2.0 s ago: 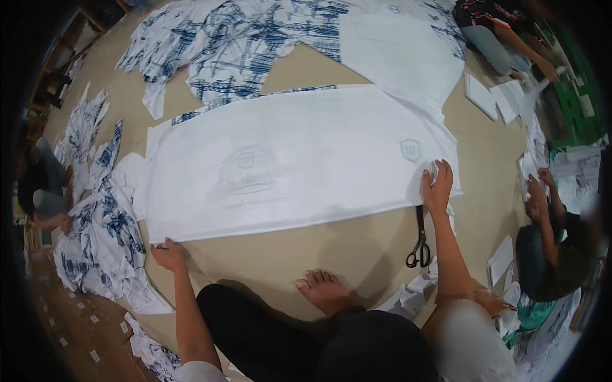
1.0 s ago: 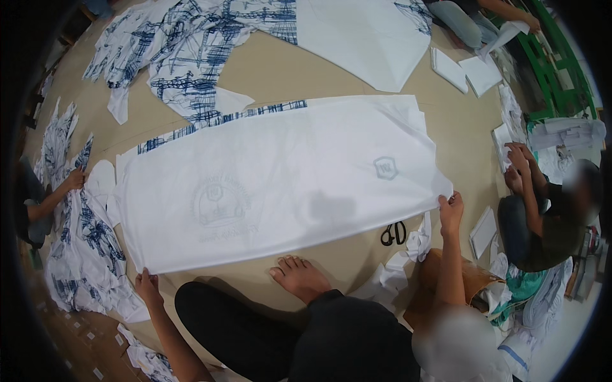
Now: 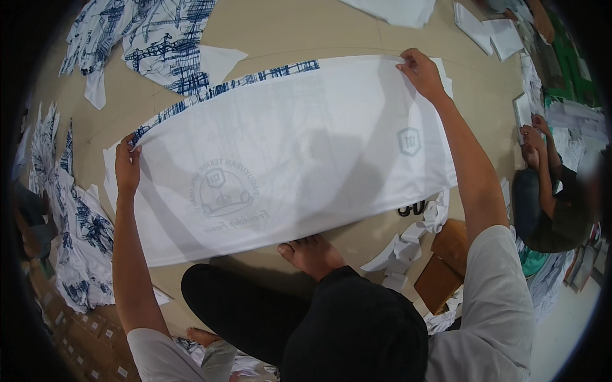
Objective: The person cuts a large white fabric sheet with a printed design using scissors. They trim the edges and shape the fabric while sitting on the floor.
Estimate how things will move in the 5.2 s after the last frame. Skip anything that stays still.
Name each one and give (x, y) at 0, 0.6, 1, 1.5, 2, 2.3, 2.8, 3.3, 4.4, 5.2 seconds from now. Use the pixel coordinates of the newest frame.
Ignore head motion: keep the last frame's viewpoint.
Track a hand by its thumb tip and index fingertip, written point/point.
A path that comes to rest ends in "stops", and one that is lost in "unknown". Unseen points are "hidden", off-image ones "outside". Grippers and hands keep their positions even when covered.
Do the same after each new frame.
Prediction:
large white printed fabric sheet: (285, 155) (284, 154) (282, 158) (276, 95) (280, 88) (272, 85) (277, 74) (276, 72) (273, 86) (279, 90)
left hand: (136, 147)/(133, 135) (131, 155)/(128, 150) (99, 174)/(101, 169) (84, 77)/(84, 75) (106, 67)/(101, 66) (106, 143)/(93, 154) (131, 192)/(122, 220) (125, 210)/(127, 204) (130, 219)/(134, 217) (133, 219)/(137, 217)
right hand: (398, 63)/(404, 58) (411, 71)/(416, 70) (445, 78)/(446, 72) outside outside (430, 40)/(444, 39) (455, 112)/(460, 113) (467, 103)/(467, 106) (458, 127)/(461, 133) (463, 136)/(464, 140)

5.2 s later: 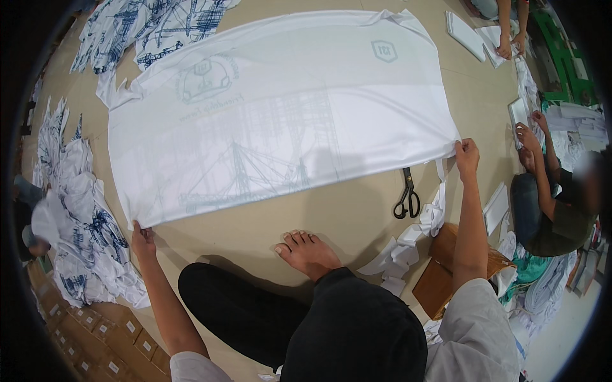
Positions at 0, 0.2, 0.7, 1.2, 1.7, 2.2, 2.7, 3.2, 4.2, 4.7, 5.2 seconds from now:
black scissors: (408, 186) (408, 186) (408, 186) (408, 186) (408, 186) (408, 186) (408, 186) (408, 189) (406, 195) (404, 191) (391, 232)
left hand: (134, 219)/(138, 218) (131, 224)/(135, 222) (133, 227)/(137, 224) (134, 228)/(138, 226) (134, 229)/(138, 228) (131, 227)/(128, 234) (265, 174)/(246, 144) (184, 168)/(162, 154) (263, 166)/(239, 141) (323, 169)/(303, 143) (295, 131)/(289, 117)
right hand: (457, 142)/(458, 146) (454, 142)/(456, 145) (454, 142)/(455, 145) (454, 146)/(455, 150) (453, 146)/(454, 150) (452, 148)/(456, 147) (313, 162)/(322, 129) (310, 162)/(319, 131) (402, 201)/(408, 193) (399, 207)/(408, 197) (386, 255)/(390, 253)

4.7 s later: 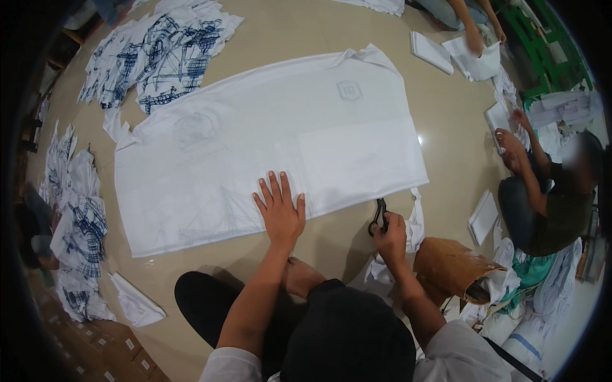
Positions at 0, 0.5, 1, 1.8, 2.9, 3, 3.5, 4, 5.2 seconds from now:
black scissors: (381, 212) (373, 253) (350, 258) (345, 263) (330, 241) (330, 241) (330, 244) (327, 231) (325, 224)
left hand: (301, 196)/(282, 175) (273, 165)/(268, 152) (234, 97)/(232, 83) (279, 153)/(264, 132) unknown
right hand: (378, 227)/(386, 217) (370, 275)/(374, 273) (350, 280)/(357, 273) (340, 281)/(350, 285) (323, 256)/(329, 266) (323, 256)/(330, 267) (325, 260)/(335, 272) (322, 248)/(327, 259) (318, 240)/(326, 252)

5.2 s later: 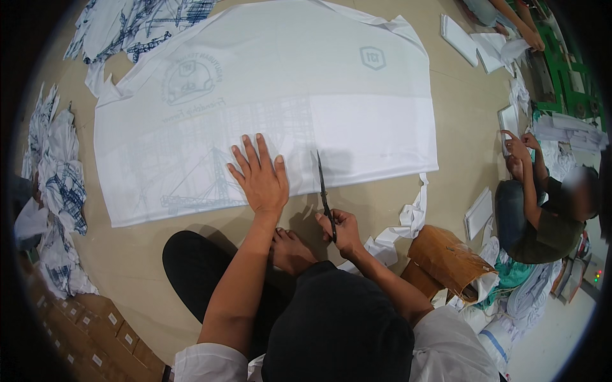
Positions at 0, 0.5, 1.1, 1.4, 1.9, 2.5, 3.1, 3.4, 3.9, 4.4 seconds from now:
black scissors: (324, 195) (324, 187) (322, 184) (322, 178) (320, 175) (321, 165) (318, 154) (318, 156) (316, 141) (315, 136)
right hand: (317, 214)/(324, 227) (317, 206)/(323, 219) (316, 203)/(323, 216) (316, 196)/(324, 209) (314, 193)/(321, 206) (314, 181)/(322, 194) (312, 170)/(320, 184) (311, 171)/(318, 185) (310, 158)/(315, 172) (309, 152)/(315, 167)

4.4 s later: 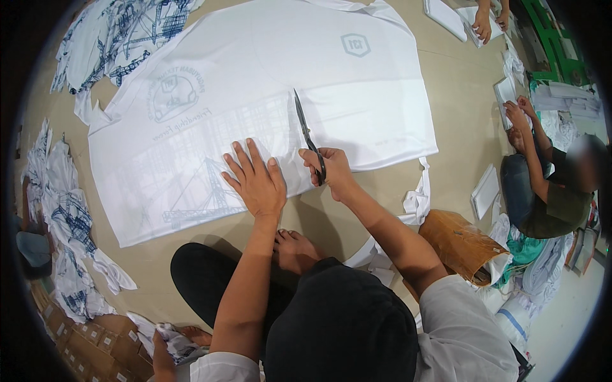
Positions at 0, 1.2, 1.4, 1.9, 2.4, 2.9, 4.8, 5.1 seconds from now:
black scissors: (306, 134) (305, 122) (306, 118) (306, 113) (305, 112) (305, 111) (324, 96) (326, 97)
right hand: (302, 151)/(310, 165) (302, 141)/(310, 153) (303, 136)/(311, 148) (304, 131)/(313, 143) (304, 130)/(313, 142) (303, 129)/(312, 142) (339, 111)/(350, 114) (340, 114)/(351, 116)

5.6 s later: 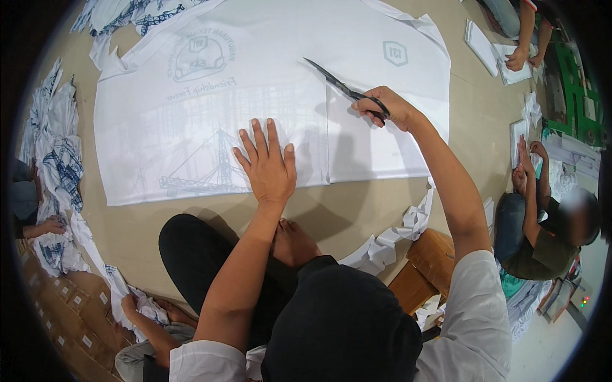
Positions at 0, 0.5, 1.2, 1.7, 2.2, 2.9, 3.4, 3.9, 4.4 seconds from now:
black scissors: (345, 90) (344, 93) (335, 96) (327, 87) (323, 89) (315, 81) (310, 73) (306, 70) (303, 71)
right hand: (354, 106)/(366, 115) (351, 112)/(362, 119) (342, 119)/(350, 127) (330, 108)/(340, 118) (323, 109)/(332, 118) (311, 98)/(320, 108) (303, 90)/(311, 101) (299, 84)/(305, 96) (295, 85)/(300, 96)

